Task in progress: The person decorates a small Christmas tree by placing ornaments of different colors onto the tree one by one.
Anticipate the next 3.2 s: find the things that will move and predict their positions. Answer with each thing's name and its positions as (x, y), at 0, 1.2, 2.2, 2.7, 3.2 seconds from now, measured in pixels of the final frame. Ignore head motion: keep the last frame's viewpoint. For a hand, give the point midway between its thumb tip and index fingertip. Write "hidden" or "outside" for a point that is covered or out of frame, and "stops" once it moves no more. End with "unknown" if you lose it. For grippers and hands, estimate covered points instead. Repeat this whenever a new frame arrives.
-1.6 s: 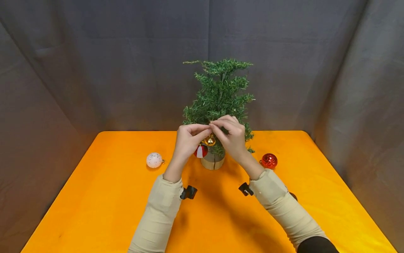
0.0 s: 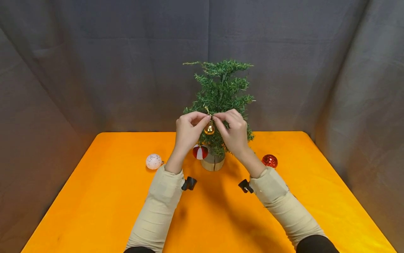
left hand: (211, 118) (213, 112) (211, 118) (207, 121) (202, 123)
right hand: (215, 117) (220, 113) (219, 115) (218, 112) (214, 105)

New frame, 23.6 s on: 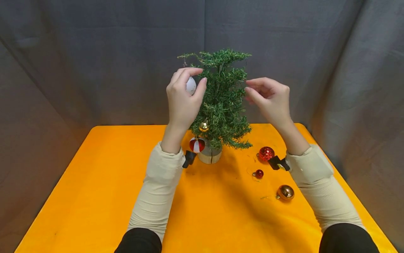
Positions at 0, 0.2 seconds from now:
right hand: (245, 89) (251, 95)

